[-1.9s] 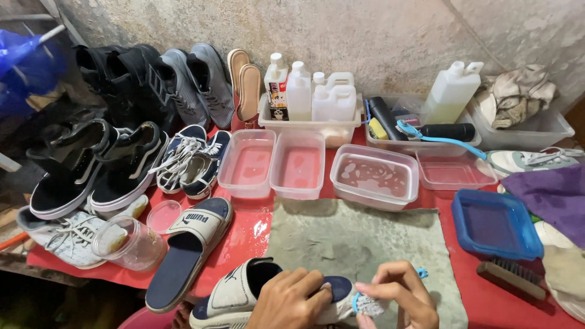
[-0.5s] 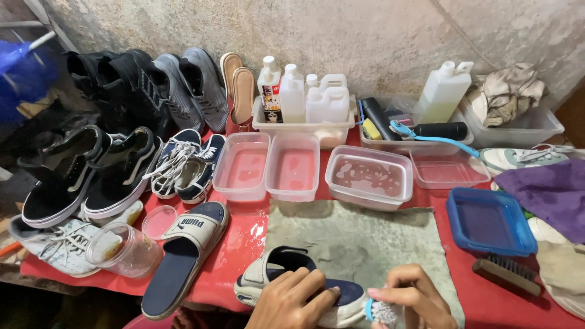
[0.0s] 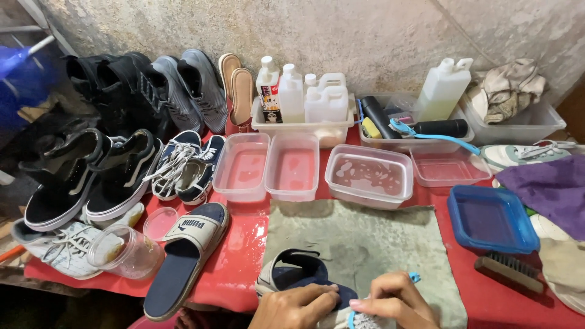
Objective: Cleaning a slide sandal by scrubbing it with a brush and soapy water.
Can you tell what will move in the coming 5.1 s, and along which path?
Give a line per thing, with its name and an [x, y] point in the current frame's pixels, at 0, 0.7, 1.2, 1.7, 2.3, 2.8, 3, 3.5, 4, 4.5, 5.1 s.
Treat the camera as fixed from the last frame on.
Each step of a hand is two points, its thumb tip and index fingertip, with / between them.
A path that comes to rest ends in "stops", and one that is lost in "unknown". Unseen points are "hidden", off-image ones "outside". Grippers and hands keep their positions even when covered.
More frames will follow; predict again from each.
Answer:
white and navy Puma slide sandal: [302, 281] [304, 288] [304, 286] [304, 289] [301, 288] [294, 290] [293, 289] [292, 293] [292, 287] [291, 290] [289, 293]
light blue scrub brush with white bristles: [377, 313] [437, 321] [438, 318] [423, 312] [391, 306] [361, 320] [363, 317] [374, 314] [362, 312] [351, 322] [366, 305]
left hand: [334, 312]/[337, 298] [338, 319]/[343, 305] [338, 322]/[344, 302] [336, 322]/[340, 303] [323, 319]/[334, 304] [316, 320]/[323, 305] [316, 321]/[324, 307] [319, 321]/[325, 313] [308, 319]/[314, 306] [309, 321]/[311, 311] [316, 325]/[314, 323]
right hand: [370, 323]/[352, 302] [346, 318]/[338, 315] [357, 321]/[345, 310] [344, 321]/[338, 319] [346, 324]/[337, 318] outside/[330, 317] outside/[330, 315] [337, 328]/[324, 321] [343, 328]/[335, 312] outside/[330, 315] [317, 328]/outside

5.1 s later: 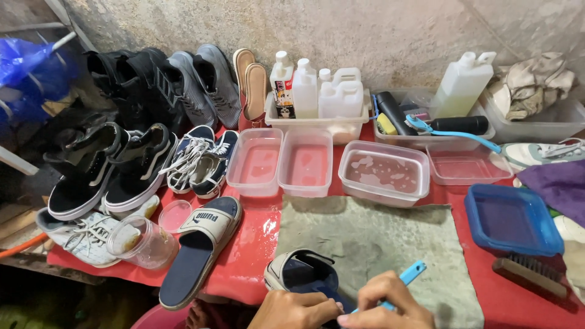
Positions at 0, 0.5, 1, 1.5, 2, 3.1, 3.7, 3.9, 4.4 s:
light blue scrub brush with white bristles: [388, 300] [395, 294] [395, 293] [363, 305] [368, 314] [351, 297] [369, 287] [377, 290] [387, 291]
left hand: [335, 318]/[333, 316] [339, 321]/[340, 315] [327, 317]/[332, 305] [317, 310]/[320, 306] [322, 306]/[325, 306] [311, 312]/[314, 299] [321, 309]/[330, 305] [328, 310]/[330, 309] [328, 315]/[333, 308]
right hand: [339, 321]/[347, 324] [361, 319]/[362, 325] [367, 326]/[350, 319] [374, 321]/[343, 306] [356, 311]/[341, 311] [346, 307]/[336, 288] [342, 316]/[330, 311] [335, 311]/[332, 312] [339, 318]/[340, 317]

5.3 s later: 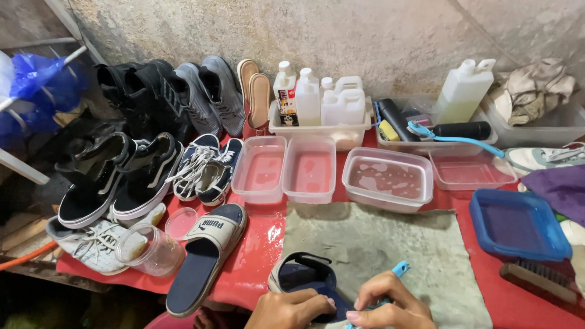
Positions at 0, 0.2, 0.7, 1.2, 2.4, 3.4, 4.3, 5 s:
white and navy Puma slide sandal: [309, 286] [308, 284] [315, 284] [298, 291] [278, 296] [328, 281] [324, 279] [329, 282]
light blue scrub brush with white bristles: [379, 300] [372, 307] [398, 313] [421, 297] [382, 302] [427, 269] [416, 305] [435, 304]
left hand: [328, 318]/[331, 307] [330, 320]/[330, 305] [338, 311]/[360, 296] [367, 298]/[346, 289] [339, 296]/[330, 293] [359, 302]/[364, 274] outside/[370, 303] outside/[367, 307]
right hand: [356, 318]/[346, 316] [364, 321]/[349, 317] [379, 319]/[361, 302] [363, 302]/[362, 287] [352, 298]/[352, 278] [439, 273]/[434, 249] outside/[371, 309] outside/[375, 315]

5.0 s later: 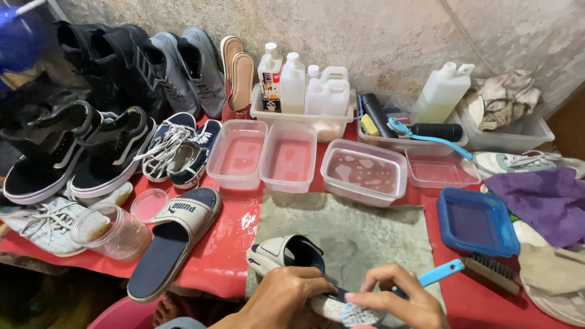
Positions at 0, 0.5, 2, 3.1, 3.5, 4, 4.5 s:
white and navy Puma slide sandal: [300, 270] [297, 275] [283, 259] [260, 257] [287, 242] [334, 277] [331, 276]
light blue scrub brush with white bristles: [400, 292] [406, 296] [343, 276] [354, 251] [382, 268] outside [406, 311]
left hand: [325, 318]/[335, 294] [312, 321]/[331, 299] [263, 287]/[273, 271] [219, 262]/[215, 248] [208, 251]/[217, 228] [245, 253]/[245, 219] [295, 325]/[296, 240]
right hand: [347, 316]/[343, 302] [356, 321]/[340, 314] [317, 288]/[314, 260] [341, 250]/[343, 238] [347, 267]/[358, 234] [375, 324]/[386, 305] [356, 321]/[351, 312]

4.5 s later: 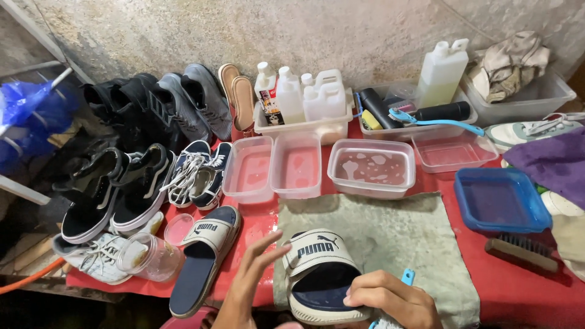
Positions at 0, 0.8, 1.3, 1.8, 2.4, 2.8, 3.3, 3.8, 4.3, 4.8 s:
white and navy Puma slide sandal: [324, 276] [309, 280] [338, 274] [335, 280] [326, 288] [327, 288] [325, 283] [315, 266] [320, 270] [322, 274]
light blue scrub brush with white bristles: [398, 302] [397, 298] [390, 294] [419, 294] [393, 301] [376, 298] [399, 290] [383, 298] [362, 300] [372, 292]
left hand: [289, 324]/[291, 247] [323, 307]/[307, 288] [359, 300]/[343, 281] [350, 299]/[347, 300] [329, 316]/[333, 308] [328, 319]/[336, 310] [329, 307]/[333, 297] [326, 285]/[316, 283] [330, 285]/[324, 286] [321, 292]/[328, 291]
right hand: [350, 316]/[347, 308] [386, 310]/[376, 269] [367, 297]/[377, 274] [374, 298]/[363, 285] [375, 314]/[362, 302] [366, 319]/[352, 304] [354, 315]/[349, 305] [349, 289]/[357, 274] [360, 292]/[365, 278] [367, 278]/[368, 259]

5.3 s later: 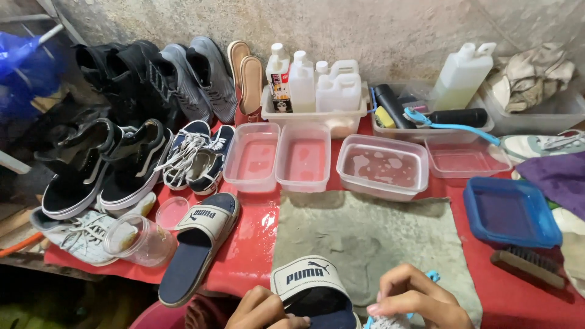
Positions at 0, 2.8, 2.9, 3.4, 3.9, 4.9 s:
white and navy Puma slide sandal: [314, 294] [321, 280] [319, 281] [322, 286] [290, 292] [267, 307]
light blue scrub brush with white bristles: [398, 311] [374, 306] [388, 296] [390, 305] [380, 283] [317, 317]
left hand: [305, 312]/[314, 323] [328, 293]/[322, 305] [325, 290]/[316, 314] [322, 300]/[322, 317] [274, 313]/[273, 310] outside/[273, 313]
right hand: outside/[367, 316] [362, 295]/[375, 270] [359, 300]/[373, 273] [365, 312]/[352, 295] [343, 304]/[342, 278] outside/[293, 306]

